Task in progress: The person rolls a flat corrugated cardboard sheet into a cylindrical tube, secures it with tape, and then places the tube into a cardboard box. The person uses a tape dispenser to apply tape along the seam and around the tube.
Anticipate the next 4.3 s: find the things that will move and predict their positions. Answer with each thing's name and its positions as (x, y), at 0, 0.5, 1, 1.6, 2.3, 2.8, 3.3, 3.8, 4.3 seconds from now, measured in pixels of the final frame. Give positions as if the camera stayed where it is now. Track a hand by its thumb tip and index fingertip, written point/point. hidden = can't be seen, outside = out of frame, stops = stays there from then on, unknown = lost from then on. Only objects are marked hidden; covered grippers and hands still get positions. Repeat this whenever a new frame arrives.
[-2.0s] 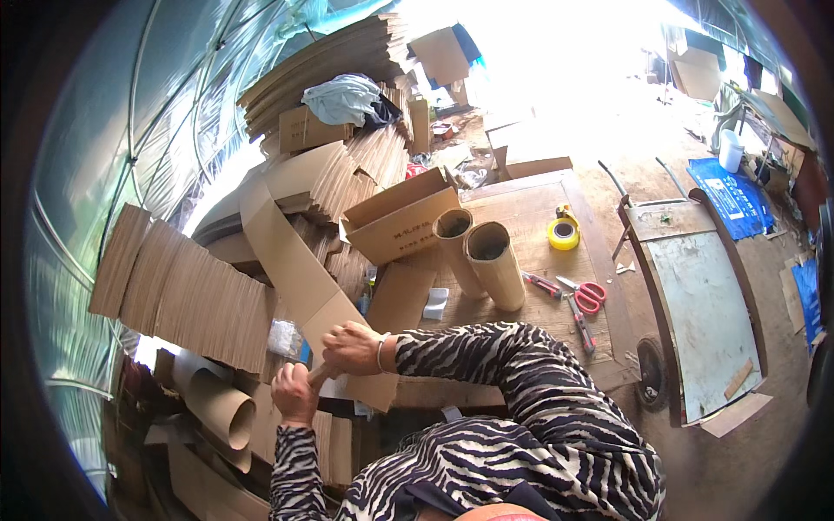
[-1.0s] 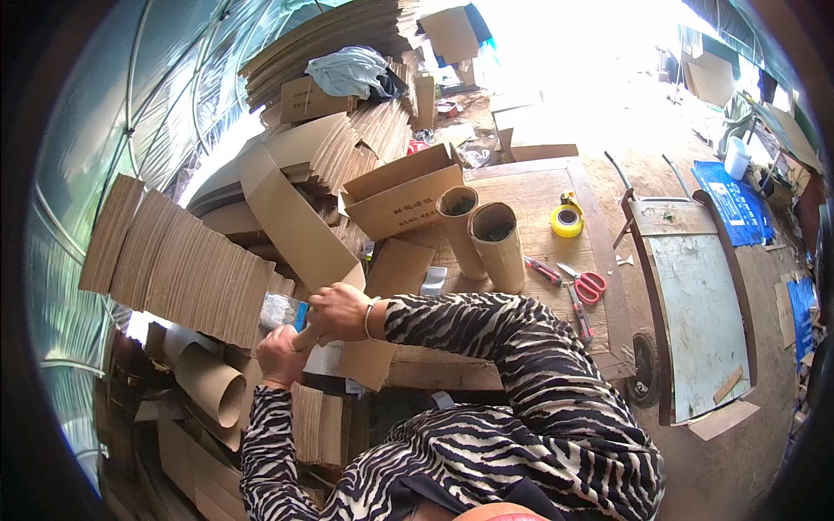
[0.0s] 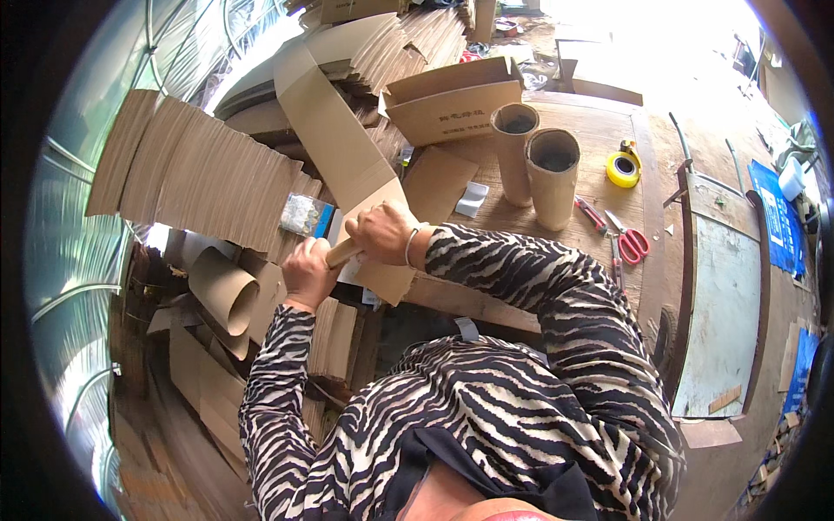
corrugated cardboard strip: (336, 143) (340, 146) (345, 152) (359, 174) (366, 101) (604, 167) (627, 150) (603, 164) (610, 209)
left hand: (344, 260)/(326, 255) (360, 264)/(341, 259) (376, 277)/(361, 268) (406, 297)/(392, 290) (423, 231)/(399, 213) (563, 272)/(563, 260) (580, 267)/(586, 257) (575, 286)/(581, 276) (549, 306)/(556, 297)
right hand: (362, 252)/(360, 231) (372, 250)/(374, 238) (378, 264)/(372, 245) (402, 283)/(404, 273) (394, 236)/(388, 220) (603, 271)/(605, 269) (613, 275)/(615, 271) (598, 300)/(602, 291) (581, 313)/(585, 305)

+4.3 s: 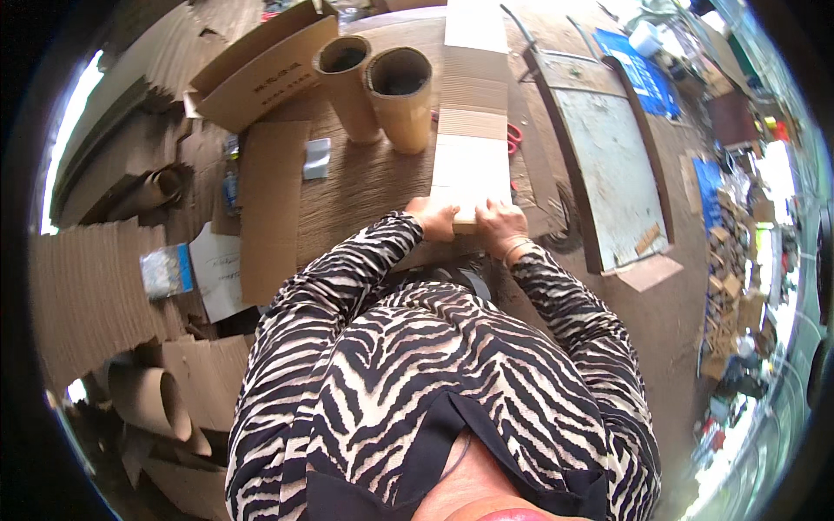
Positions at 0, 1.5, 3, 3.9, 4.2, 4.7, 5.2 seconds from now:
corrugated cardboard strip: (473, 111) (526, 154) (529, 152) (454, 144) (458, 143) (457, 131) (457, 160)
cardboard tube with plant inside: (401, 100) (401, 100) (401, 100) (401, 100) (401, 100) (362, 107) (312, 159)
left hand: (446, 231)/(448, 218) (514, 228)/(513, 220) (469, 170)/(472, 170) (435, 237)/(424, 222) (451, 207)/(454, 190) (349, 114)/(339, 103) (416, 191)/(418, 181)
right hand: (482, 223)/(482, 214) (519, 232)/(521, 217) (529, 234)/(531, 220) (479, 244)/(472, 234) (483, 242)/(472, 230) (485, 243)/(472, 229) (481, 247)/(465, 229)

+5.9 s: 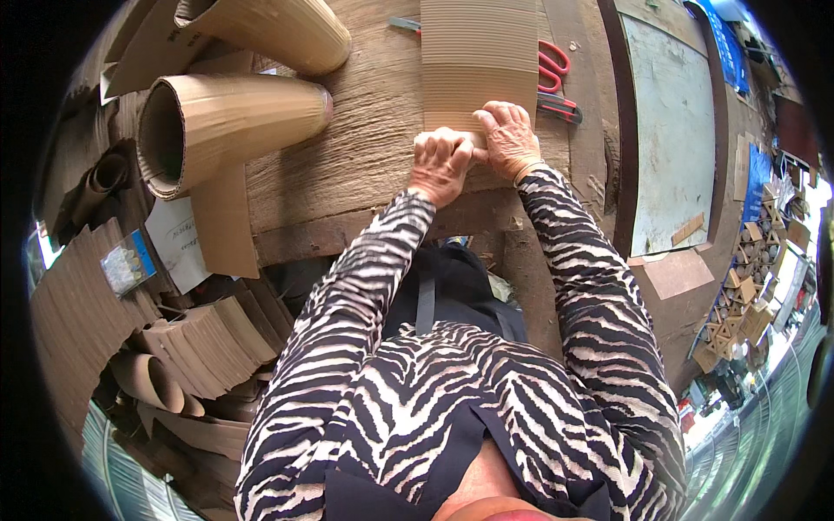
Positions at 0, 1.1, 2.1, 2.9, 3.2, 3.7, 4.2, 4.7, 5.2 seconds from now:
corrugated cardboard strip: (480, 72) (428, 76) (427, 103) (430, 65) (424, 54) (411, 73) (425, 103) (432, 70) (437, 51)
left hand: (467, 161)/(472, 144) (430, 155)/(425, 148) (437, 210)/(436, 200) (414, 87)/(405, 90) (382, 94)/(389, 101) (526, 153)/(509, 123) (447, 233)/(439, 200) (439, 160)/(433, 146) (432, 110)/(424, 105)
right hand: (473, 145)/(476, 115) (441, 132)/(452, 127) (451, 214)/(443, 187) (437, 135)/(429, 103) (440, 134)/(431, 100) (440, 163)/(446, 141) (453, 216)/(450, 192) (447, 124)/(459, 121) (450, 125)/(449, 113)

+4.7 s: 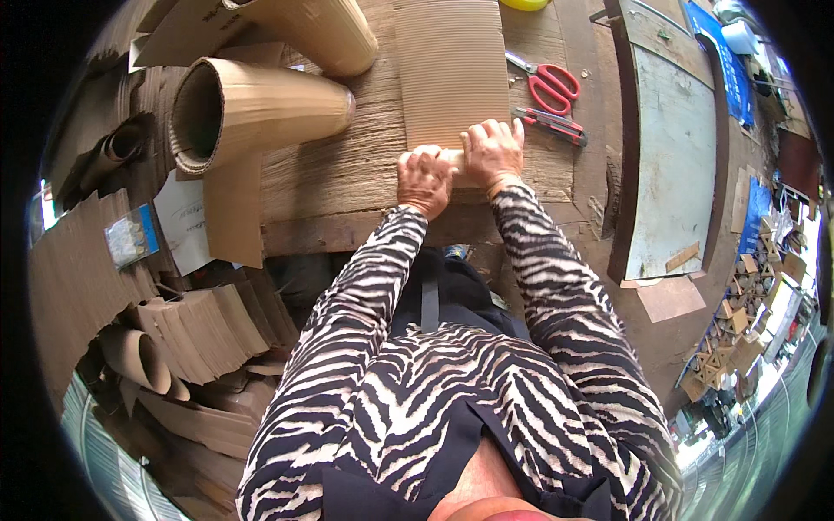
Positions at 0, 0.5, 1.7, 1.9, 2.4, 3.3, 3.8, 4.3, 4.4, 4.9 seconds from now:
corrugated cardboard strip: (453, 85) (460, 66) (431, 111) (426, 155) (423, 136) (427, 116) (423, 129) (411, 173) (380, 213) (265, 243)
left hand: (450, 170)/(446, 156) (450, 122)/(442, 116) (437, 136)/(431, 126) (437, 191)/(429, 174) (413, 130)/(409, 124) (414, 106)/(410, 103) (421, 122)/(414, 94) (402, 205)/(388, 162) (380, 245)/(360, 204) (276, 252)/(265, 240)
right hand: (462, 137)/(473, 136) (465, 139)/(464, 127) (450, 154)/(443, 131) (440, 196)/(436, 164) (423, 108)/(433, 110) (421, 96)/(432, 98) (423, 71)/(428, 60) (475, 54)/(477, 45) (443, 81)/(442, 72) (271, 137)/(221, 109)

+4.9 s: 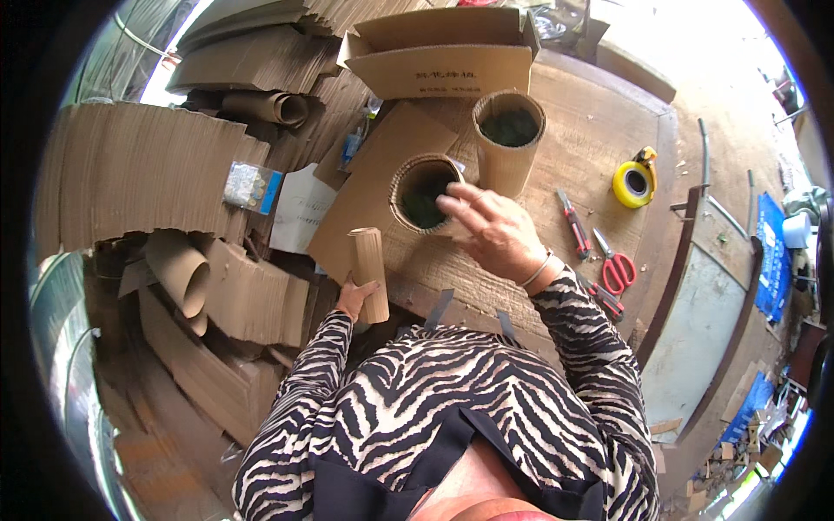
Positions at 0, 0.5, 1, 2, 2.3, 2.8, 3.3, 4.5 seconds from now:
corrugated cardboard strip: (369, 274) (393, 244) (422, 230) (458, 257) (457, 255) (469, 248) (429, 241) (431, 249)
cardboard tube with plant inside: (427, 195) (453, 196) (478, 210) (520, 274) (535, 274) (522, 317) (485, 299) (472, 301)
left hand: (376, 286)/(367, 270) (389, 249)/(395, 239) (417, 229)/(430, 235) (416, 246)/(417, 248) (408, 263)/(412, 263) (445, 292)/(458, 289) (430, 303)/(436, 296) (441, 312)/(448, 309)
right hand: (464, 238)/(450, 202) (465, 245)/(459, 223) (508, 255)/(514, 253) (542, 319)/(550, 314) (562, 313)/(572, 310) (539, 343)/(546, 334) (466, 301)/(446, 262) (463, 314)/(449, 269)

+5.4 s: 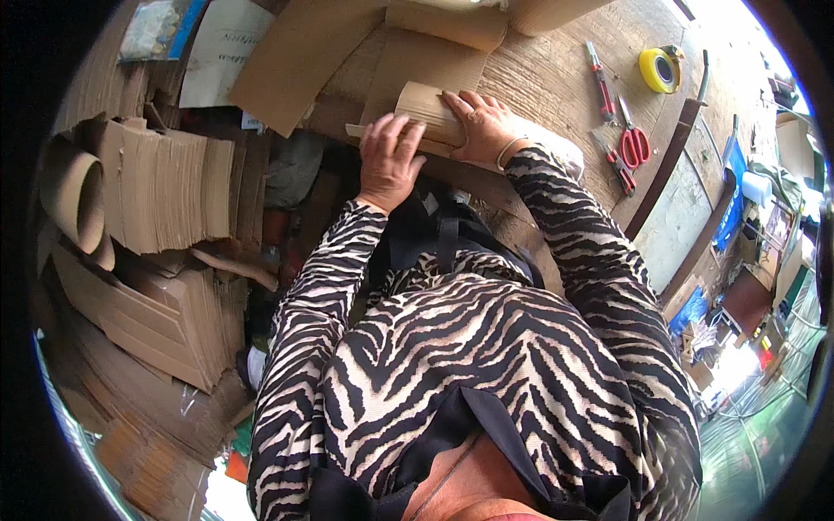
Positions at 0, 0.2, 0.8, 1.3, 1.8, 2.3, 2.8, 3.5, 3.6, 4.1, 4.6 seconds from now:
corrugated cardboard strip: (437, 49) (437, 40) (439, 29) (446, 23) (435, 16) (442, 7) outside stops
cardboard tube with plant inside: (489, 130) (491, 130) (505, 110) (513, 93) (495, 87) (506, 81) (513, 74) (512, 69) (520, 69) stops
cardboard tube with plant inside: (554, 13) (554, 13) (554, 13) (554, 13) outside outside stops
left hand: (420, 160)/(421, 124) (436, 144)/(448, 98) (460, 86)/(458, 56) (449, 104)/(478, 53) (436, 97)/(461, 46) (445, 78)/(467, 41) (461, 68)/(472, 36) (461, 77)/(484, 30) (461, 77)/(484, 31) (465, 77)/(485, 30) (457, 77)/(481, 29)
right hand: (456, 153)/(446, 92) (459, 141)/(446, 82) (463, 125)/(476, 69) (480, 104)/(489, 55) outside (644, 24)/(649, 5) (481, 92)/(487, 32) outside outside outside outside

